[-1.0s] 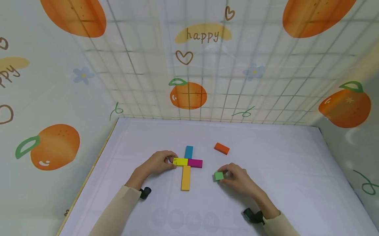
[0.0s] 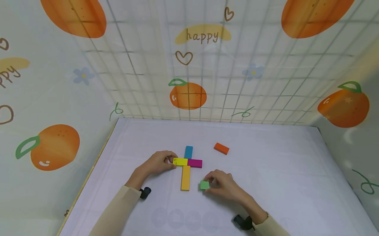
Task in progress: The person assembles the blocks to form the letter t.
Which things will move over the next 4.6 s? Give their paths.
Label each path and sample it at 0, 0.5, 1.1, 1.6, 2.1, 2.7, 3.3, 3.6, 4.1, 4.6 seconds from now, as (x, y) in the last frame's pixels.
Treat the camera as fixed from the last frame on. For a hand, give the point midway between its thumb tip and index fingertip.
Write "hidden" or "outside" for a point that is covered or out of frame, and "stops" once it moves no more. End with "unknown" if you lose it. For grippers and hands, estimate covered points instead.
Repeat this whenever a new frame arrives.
small green square block: (204, 186) (199, 188) (194, 193) (192, 196) stops
right hand: (203, 186) (198, 189) (193, 194) (191, 198) (189, 198) (188, 198) (188, 198) (188, 196) (200, 181) (212, 171)

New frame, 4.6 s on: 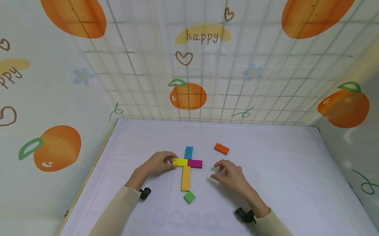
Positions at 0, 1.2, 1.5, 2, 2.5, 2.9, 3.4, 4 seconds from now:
right hand: (212, 171) (226, 150) (226, 150) (225, 151) (225, 151) (225, 151) (226, 153) (225, 157)

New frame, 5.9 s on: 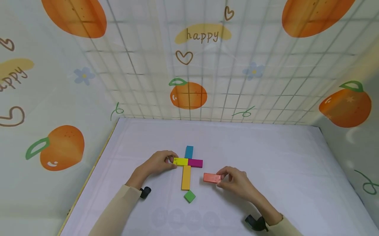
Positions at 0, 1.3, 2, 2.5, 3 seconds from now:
red-orange rectangular block: (212, 178) (205, 198) (205, 201) stops
right hand: (216, 180) (210, 199) (209, 203) stops

